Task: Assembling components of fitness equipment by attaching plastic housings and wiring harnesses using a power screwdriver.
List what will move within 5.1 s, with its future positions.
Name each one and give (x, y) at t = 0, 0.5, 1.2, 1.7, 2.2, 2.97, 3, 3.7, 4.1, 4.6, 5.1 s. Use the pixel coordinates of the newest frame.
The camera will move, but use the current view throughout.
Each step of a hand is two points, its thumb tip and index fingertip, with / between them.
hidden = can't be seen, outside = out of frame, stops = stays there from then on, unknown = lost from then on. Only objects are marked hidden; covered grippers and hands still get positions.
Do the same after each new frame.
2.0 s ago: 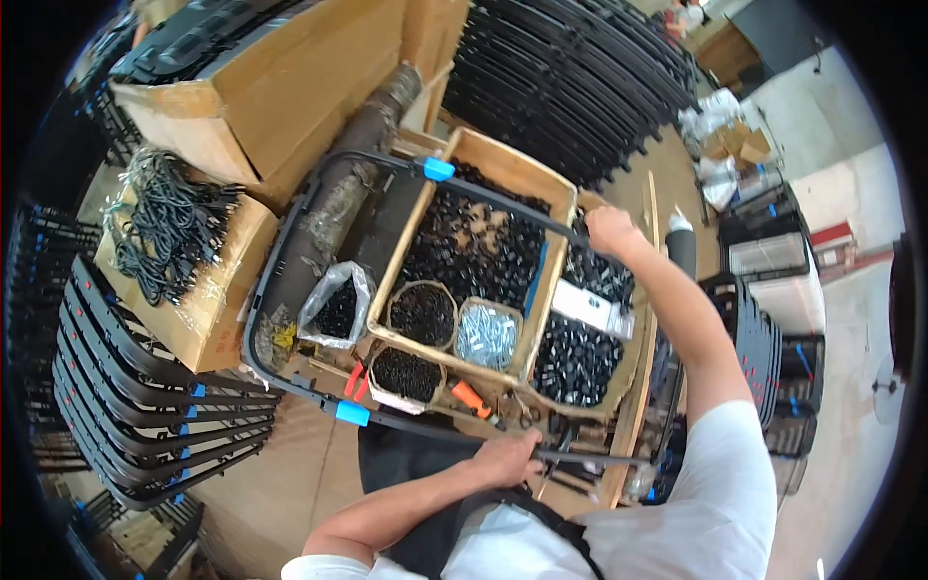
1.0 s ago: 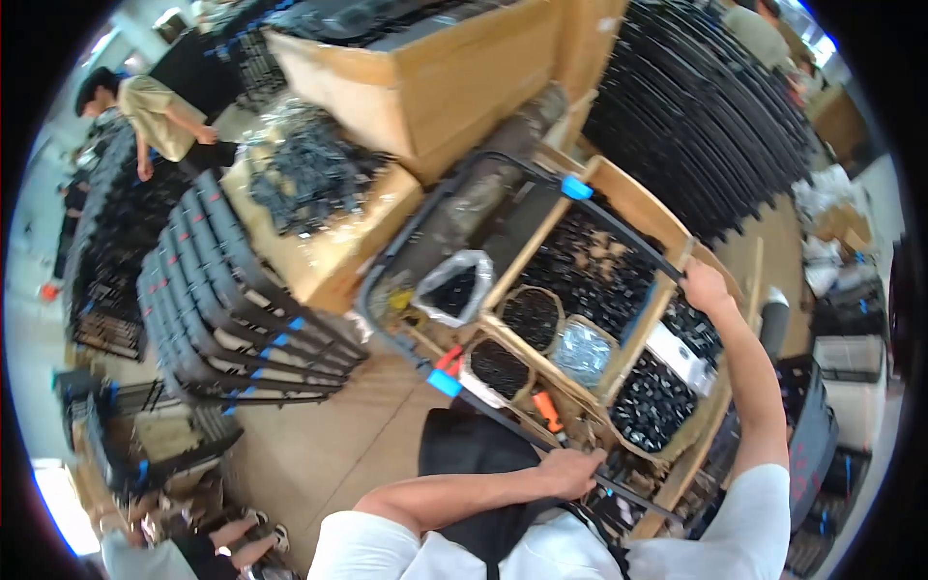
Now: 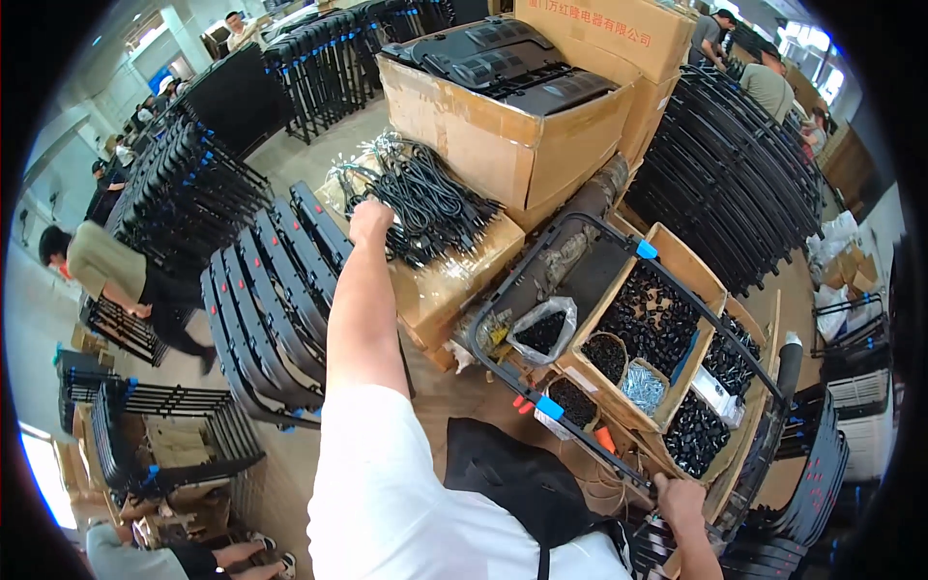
black power cord with white and green leads: hidden (348, 202) (384, 199) (384, 172) (538, 332) (575, 405) (574, 410) (621, 482) (597, 510) (562, 520) (506, 465)
left hand: (375, 211)/(366, 212) (361, 195)/(366, 210) (386, 179)/(390, 185) (387, 158)/(390, 167) (550, 355)/(544, 364) (565, 421)/(561, 440) (566, 424)/(559, 444) (510, 450)/(523, 428) (575, 436)/(565, 441) (527, 481)/(541, 475) (488, 418)/(495, 419)
right hand: (656, 481)/(670, 485) (654, 503)/(674, 491) (665, 501)/(672, 494) (664, 494)/(667, 484) (651, 489)/(658, 475) (643, 353)/(631, 354) (652, 353)/(644, 353) (687, 420)/(663, 430) (597, 513)/(581, 514) (564, 522)/(557, 529) (507, 466)/(501, 482)

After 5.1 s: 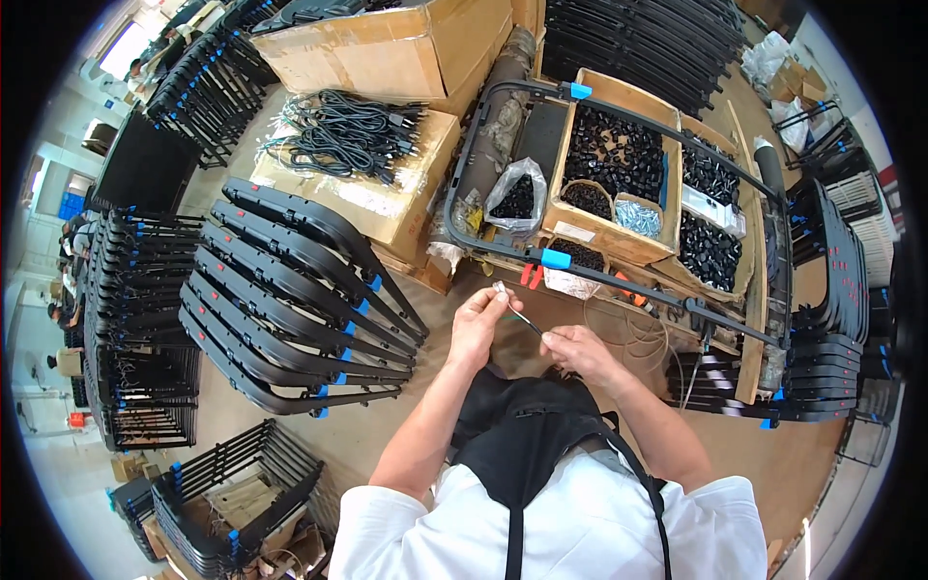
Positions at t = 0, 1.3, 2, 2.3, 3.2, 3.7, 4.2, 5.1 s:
black power cord with white and green leads: (544, 336) (493, 307) (496, 308) (495, 309) (496, 311) (489, 303) (478, 297) (484, 237)
left hand: (505, 295)/(513, 294) (479, 270)/(485, 275) (478, 274)/(485, 280) (477, 273)/(486, 277) (485, 269)/(481, 283) (465, 322)/(465, 318) (469, 330)/(473, 344) (476, 285)/(483, 290)
right hand: (545, 337)/(547, 357) (496, 312)/(490, 327) (498, 319)/(490, 334) (499, 318)/(492, 334) (500, 312)/(495, 328) (491, 293)/(481, 296) (500, 243)/(513, 251) (508, 156)/(505, 169)

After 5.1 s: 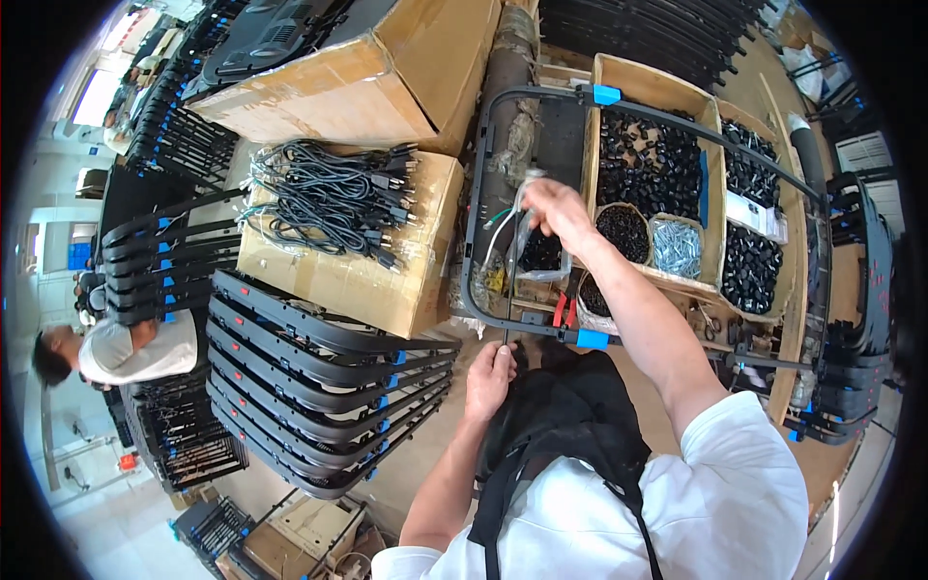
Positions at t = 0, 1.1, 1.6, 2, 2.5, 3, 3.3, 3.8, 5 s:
black power cord with white and green leads: (510, 297) (514, 294) (510, 298) (524, 280) (528, 284) (517, 294) (520, 301) (519, 295) (523, 304)
small black strain relief clip: hidden hidden hidden hidden (563, 236) (549, 361) (524, 326) (530, 319) (520, 315)
left hand: (507, 350)/(515, 350) (517, 335)/(525, 337) (524, 332)/(532, 337) (526, 328)/(535, 331) (533, 325)/(540, 329) (521, 323)/(525, 334) (518, 323)/(521, 326) (519, 316)/(521, 328) (522, 324)/(527, 320)
right hand: (527, 195)/(526, 208) (549, 232)/(551, 239) (550, 256)/(555, 253) (551, 244)/(551, 235) (556, 238)/(563, 233) (555, 366)/(555, 357) (529, 325)/(527, 323) (532, 311)/(525, 317) (527, 324)/(526, 309)

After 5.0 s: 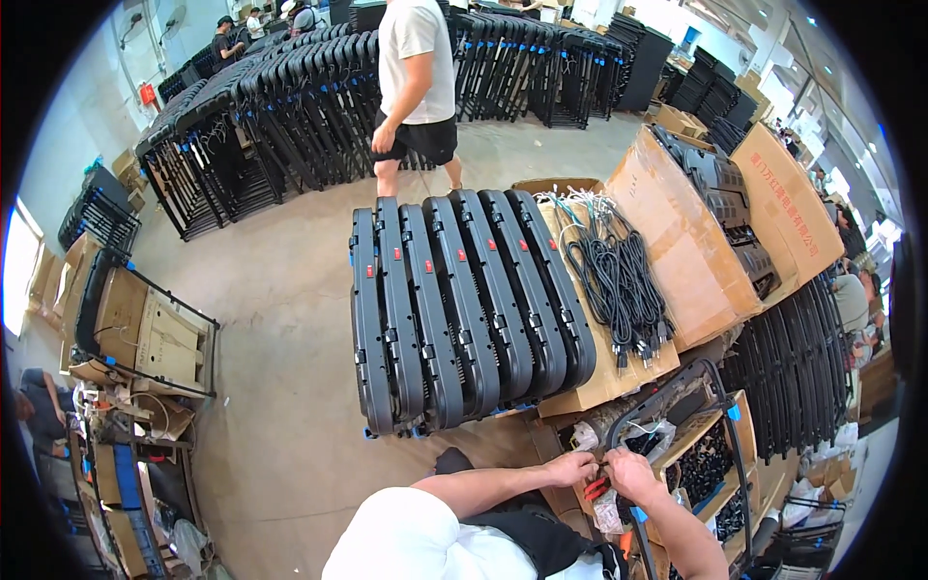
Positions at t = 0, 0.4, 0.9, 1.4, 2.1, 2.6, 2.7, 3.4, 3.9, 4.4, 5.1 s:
small black strain relief clip: (600, 463) (595, 456) (595, 460) (588, 463) (579, 467) (583, 471) (583, 471) (580, 462) (583, 457) hidden hidden
red-handled pliers: (596, 489) (596, 489) (596, 489) (596, 489) (578, 492) (571, 503) (565, 508) (568, 491) (576, 494) (578, 493) (577, 476)
left hand: (594, 468)/(590, 469) (594, 465)/(591, 470) (594, 464)/(589, 467) (581, 460)/(576, 467) (577, 464)/(575, 475) (583, 469)/(580, 479) (583, 472)/(580, 481) (578, 464)/(571, 474) (579, 461)/(574, 471) (611, 441)/(605, 438) (628, 449)/(616, 440)
right hand: (606, 471)/(611, 463) (603, 468)/(602, 463) (601, 468)/(605, 462) (579, 498)/(586, 490) (567, 490)/(583, 482) (558, 507)/(556, 508) (556, 513)/(561, 509) (550, 512)/(581, 494) (555, 518)/(591, 491) (554, 510)/(597, 489) (553, 484)/(595, 475)

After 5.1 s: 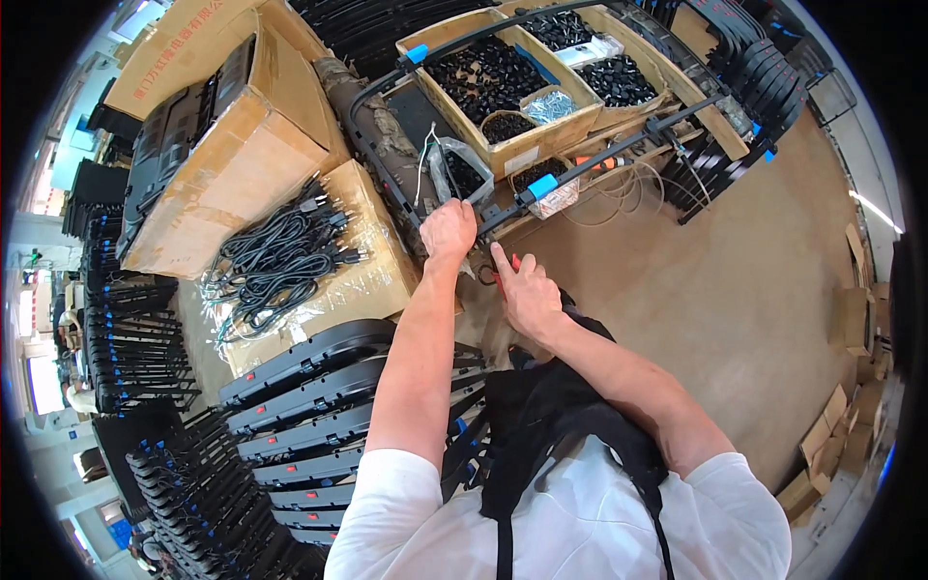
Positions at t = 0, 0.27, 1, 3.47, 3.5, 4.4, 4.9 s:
red-handled pliers: (505, 270) (516, 273) (535, 274) hidden hidden hidden (518, 231)
black vented plastic housing: hidden hidden hidden (417, 141) (415, 146) (400, 152) (400, 152)
left hand: (468, 202)/(459, 216) (468, 201)/(462, 215) (469, 206)/(462, 224) (415, 215)/(400, 214) (416, 220)/(401, 219) (548, 190)/(556, 181) (540, 211)/(548, 208)
right hand: (516, 297)/(501, 248) (523, 299)/(503, 251) (541, 286)/(538, 279) (455, 145)/(454, 137) (451, 153)/(449, 144) (623, 213)/(620, 226) (580, 170)/(577, 180)

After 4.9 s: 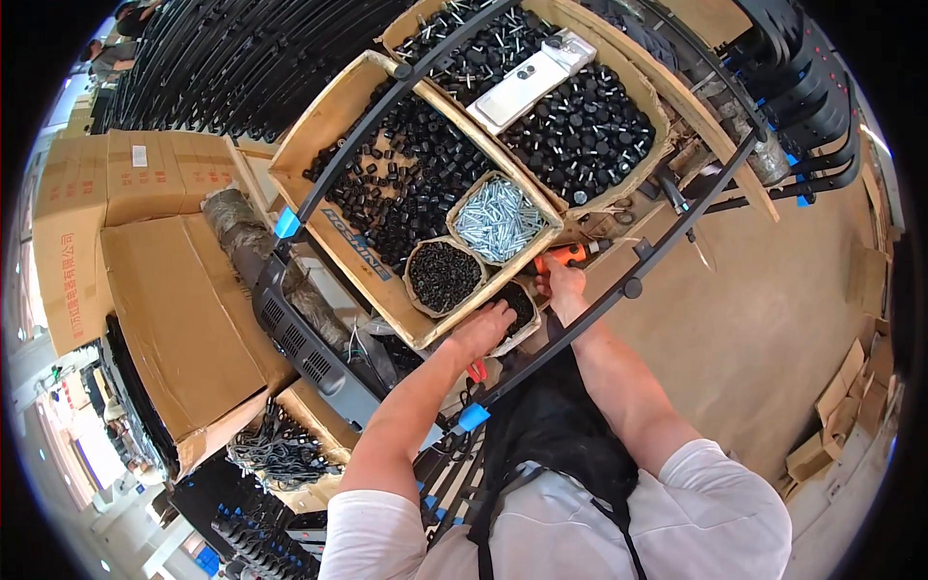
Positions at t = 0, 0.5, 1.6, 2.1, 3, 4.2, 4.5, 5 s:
orange power screwdriver: (563, 257) (595, 258) (569, 362) (428, 408) (288, 414) (288, 408) (289, 419) (416, 464)
handful of small black screws: hidden (506, 321) (459, 332) (421, 369) (350, 382) (365, 377) (373, 384) (435, 422)
left hand: (499, 333)/(508, 324) (510, 308)/(514, 316) (447, 318)/(464, 321) (395, 361)/(411, 359) (335, 380)/(338, 372) (349, 371)/(355, 363) (357, 379)/(363, 368) (413, 415)/(424, 411)
right hand: (546, 254)/(544, 264) (587, 249)/(585, 241) (543, 368)/(528, 300) (430, 408)/(392, 368) (307, 420)/(279, 390) (304, 412)/(285, 402) (304, 432)/(272, 403) (433, 461)/(397, 437)

